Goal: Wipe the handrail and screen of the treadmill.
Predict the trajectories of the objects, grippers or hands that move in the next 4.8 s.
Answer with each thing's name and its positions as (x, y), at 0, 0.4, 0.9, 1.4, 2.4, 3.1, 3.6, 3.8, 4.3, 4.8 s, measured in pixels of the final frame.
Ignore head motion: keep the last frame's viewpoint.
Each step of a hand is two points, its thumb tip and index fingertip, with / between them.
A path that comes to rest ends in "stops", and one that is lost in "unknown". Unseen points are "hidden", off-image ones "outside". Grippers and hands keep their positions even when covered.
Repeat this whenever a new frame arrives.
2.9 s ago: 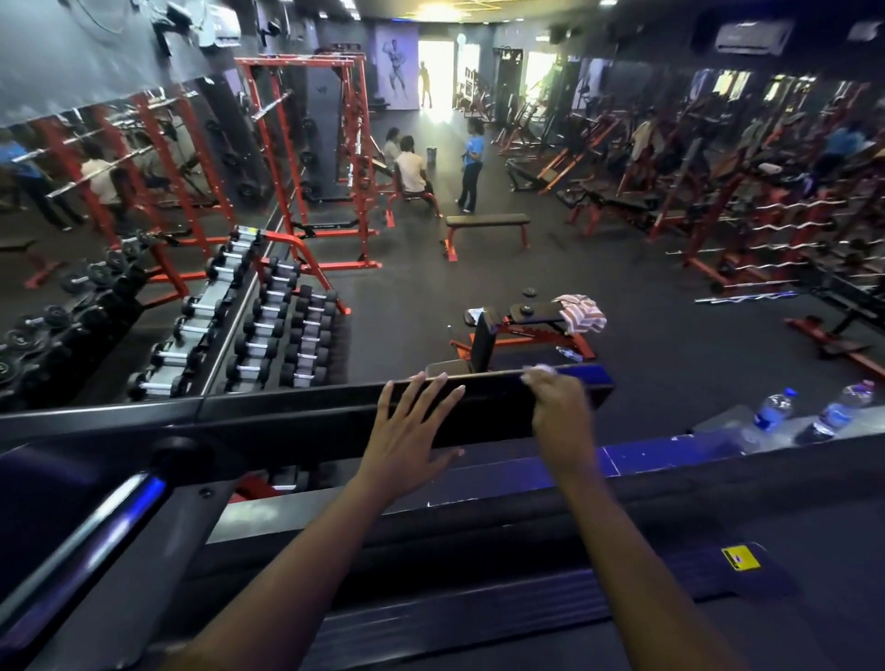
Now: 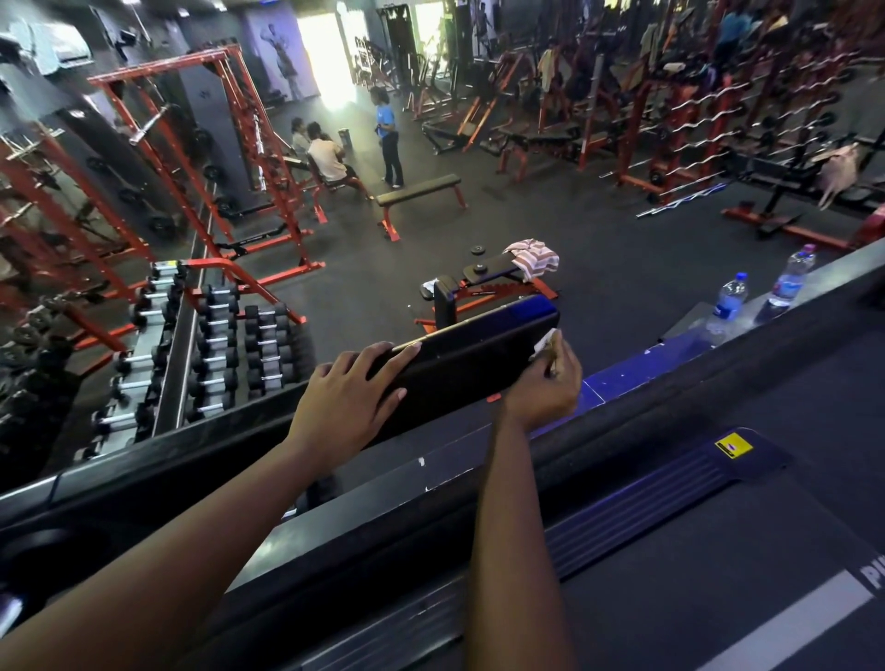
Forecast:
small white wipe: (545, 343) (459, 389) (435, 382) (446, 373) (462, 410) (425, 380) (361, 379) (407, 389) (321, 465) (361, 449)
left hand: (401, 386)/(407, 340) (402, 386)/(409, 339) (379, 399)/(388, 350) (331, 420)/(346, 367) (328, 419)/(345, 365) (329, 418)/(346, 368) (293, 447)/(308, 382) (247, 476)/(258, 399) (238, 480)/(256, 401) (236, 479)/(254, 404)
right hand: (546, 352)/(559, 338) (455, 404)/(471, 380) (420, 400)/(429, 381) (434, 387)/(444, 368) (458, 419)/(466, 406) (427, 387)/(433, 364) (371, 392)/(349, 377) (408, 405)/(403, 379) (332, 480)/(317, 463) (355, 465)/(352, 442)

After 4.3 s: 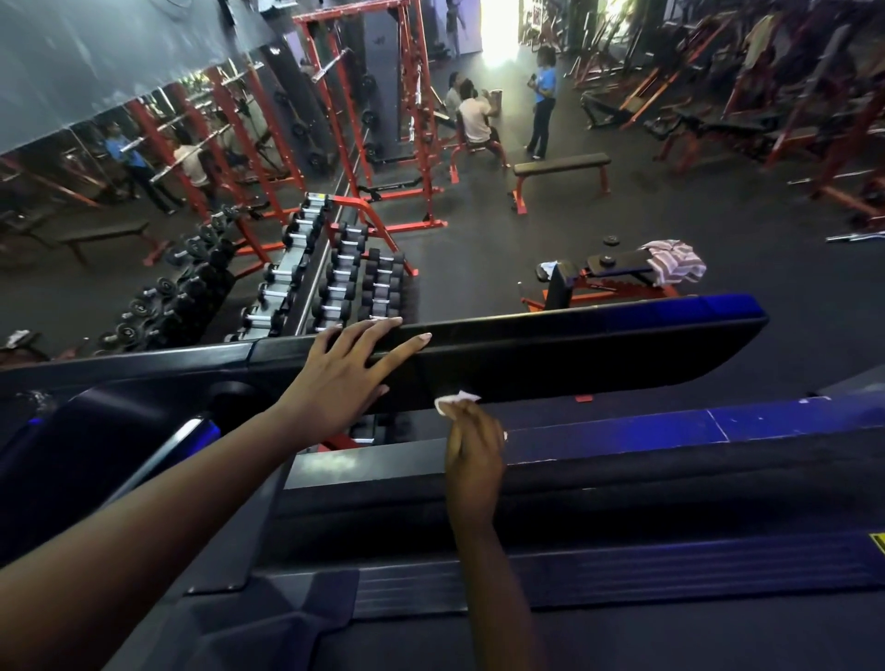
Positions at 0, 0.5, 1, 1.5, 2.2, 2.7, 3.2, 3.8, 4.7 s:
small white wipe: (456, 403) (493, 401) (512, 356) (472, 387) (421, 363) (362, 395) (344, 395) (366, 400) (263, 382)
left hand: (379, 392)/(418, 325) (377, 391)/(414, 328) (383, 387)/(416, 327) (384, 384)/(415, 326) (305, 402)/(311, 329) (309, 404)/(310, 337) (308, 402)/(310, 337) (308, 405)/(309, 338) (243, 517)/(220, 443)
right hand: (463, 420)/(453, 400) (482, 414)/(487, 391) (490, 373)/(494, 352) (470, 402)/(467, 384) (424, 374)/(420, 355) (365, 417)/(348, 395) (350, 422)/(337, 397) (372, 426)/(358, 402) (331, 406)/(325, 407)

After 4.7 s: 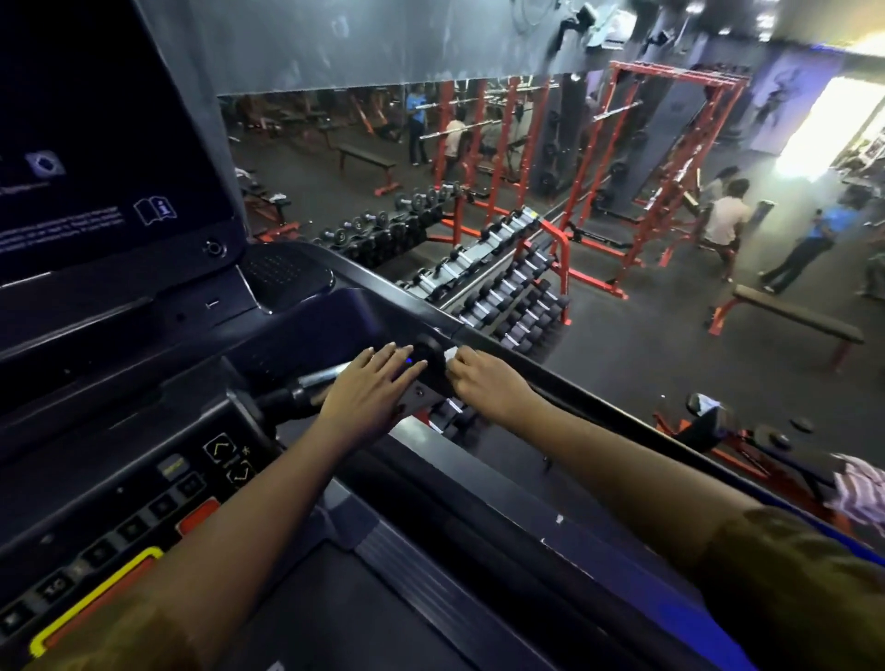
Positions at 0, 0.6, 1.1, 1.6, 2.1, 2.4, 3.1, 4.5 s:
small white wipe: (451, 354) (460, 375) (483, 357) (552, 381) (688, 456) (644, 436) (845, 544) outside
left hand: (387, 430)/(403, 374) (399, 425)/(414, 374) (438, 416)/(458, 359) (504, 430)/(530, 375) (519, 420)/(535, 373) (574, 456)/(593, 409) (737, 556)/(765, 508) (837, 588)/outside
right hand: (480, 401)/(478, 400) (495, 421)/(491, 417) (490, 375)/(491, 374) (558, 401)/(547, 378) (677, 479)/(672, 447) (632, 465)/(634, 432) (849, 583)/(841, 548) (882, 626)/outside

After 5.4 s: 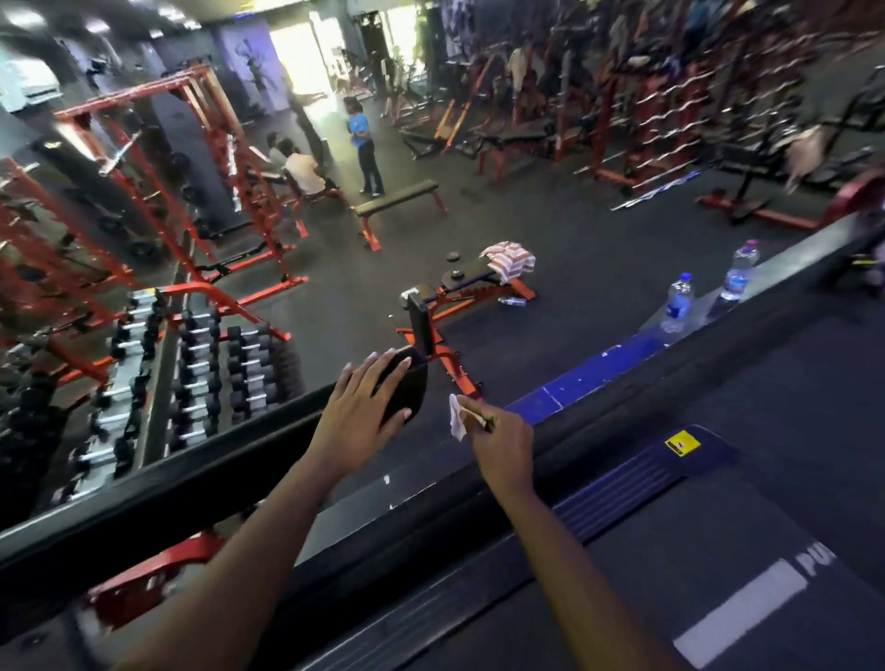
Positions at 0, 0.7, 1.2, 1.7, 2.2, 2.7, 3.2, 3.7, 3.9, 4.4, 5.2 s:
small white wipe: (456, 416) (840, 441) outside outside outside outside (734, 265) (650, 287) (629, 293) (558, 290) (380, 368)
left hand: (406, 410)/(401, 365) (746, 431)/(738, 398) outside outside outside (854, 289)/(834, 287) (706, 287)/(688, 296) (643, 334)/(624, 344) (636, 338)/(620, 352) (578, 340)/(566, 356) (411, 330)/(384, 385)
right hand: (465, 416)/(463, 396) (879, 448)/(846, 422) outside outside outside outside (740, 259)/(724, 263) (650, 281)/(651, 293) (625, 285)/(628, 296) (560, 286)/(563, 299) (379, 365)/(369, 364)

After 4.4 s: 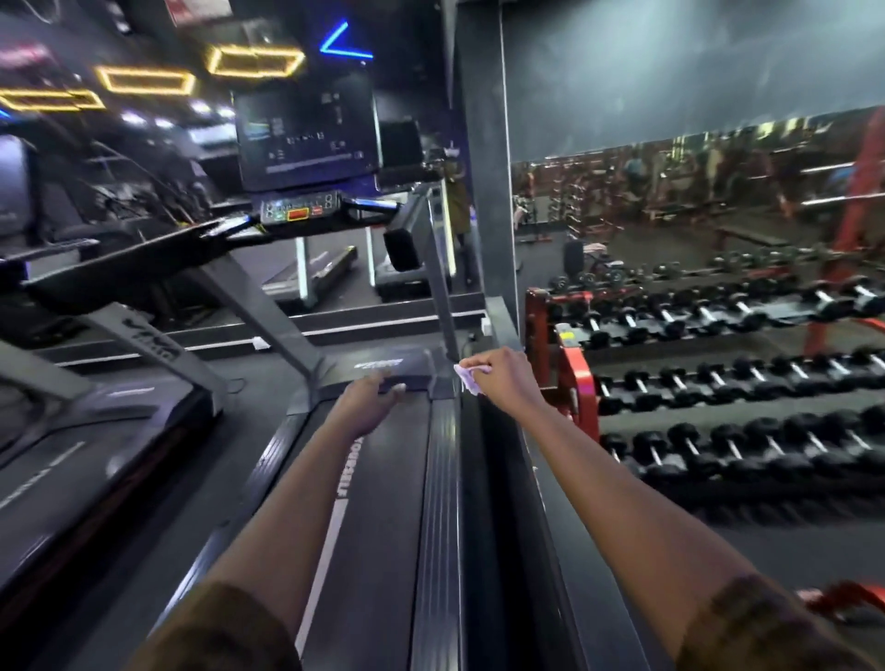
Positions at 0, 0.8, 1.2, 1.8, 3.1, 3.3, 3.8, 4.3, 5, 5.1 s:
small white wipe: (469, 376) (421, 245) (404, 224) (407, 228) (425, 248) (418, 252) (416, 236) (423, 223) (413, 211) (405, 214)
left hand: (398, 389)/(388, 370) (418, 233)/(391, 235) (416, 240)/(392, 238) (412, 239)/(393, 237) (419, 250)/(401, 221) (418, 248)/(401, 224) (418, 247)/(400, 224) (420, 215)/(400, 196) (420, 235)/(413, 213) (424, 231)/(413, 214)
right hand: (469, 373)/(461, 389) (426, 246)/(419, 235) (415, 236)/(403, 222) (414, 237)/(406, 222) (424, 256)/(425, 245) (418, 263)/(421, 248) (418, 250)/(417, 237) (426, 227)/(423, 216) (418, 214)/(411, 205) (416, 220)/(405, 211)

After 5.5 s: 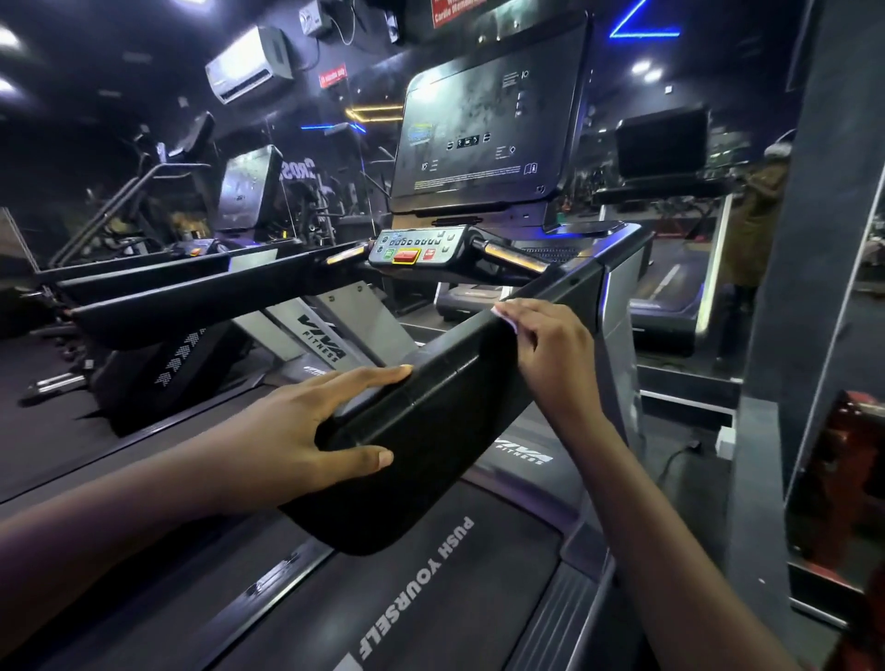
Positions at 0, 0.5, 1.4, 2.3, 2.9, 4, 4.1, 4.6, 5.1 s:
small white wipe: (503, 313) (464, 419) (534, 377) (522, 378) (534, 355) (507, 296) (520, 291) (581, 286) (586, 335)
left hand: (387, 463)/(420, 367) (413, 458)/(439, 348) (415, 463)/(440, 350) (474, 410)/(491, 319) (476, 393)/(496, 309) (509, 359)/(523, 287) (510, 358)/(523, 289) (519, 357)/(526, 289) (519, 355)/(525, 289)
right hand: (517, 322)/(504, 303) (458, 454)/(470, 417) (519, 397)/(533, 366) (517, 406)/(530, 376) (527, 377)/(536, 350) (529, 308)/(512, 290) (539, 302)/(519, 287) (577, 303)/(573, 285) (584, 351)/(591, 327)

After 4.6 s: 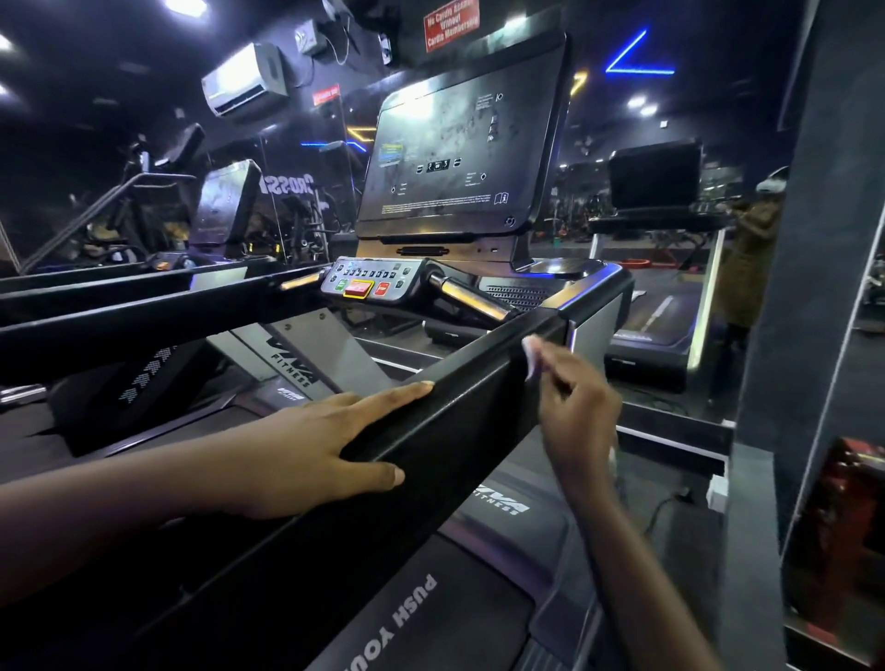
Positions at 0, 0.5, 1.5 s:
small white wipe: (531, 353) (541, 408) (522, 362)
right hand: (526, 375)/(522, 351) (539, 429)/(547, 399) (527, 381)/(527, 354)

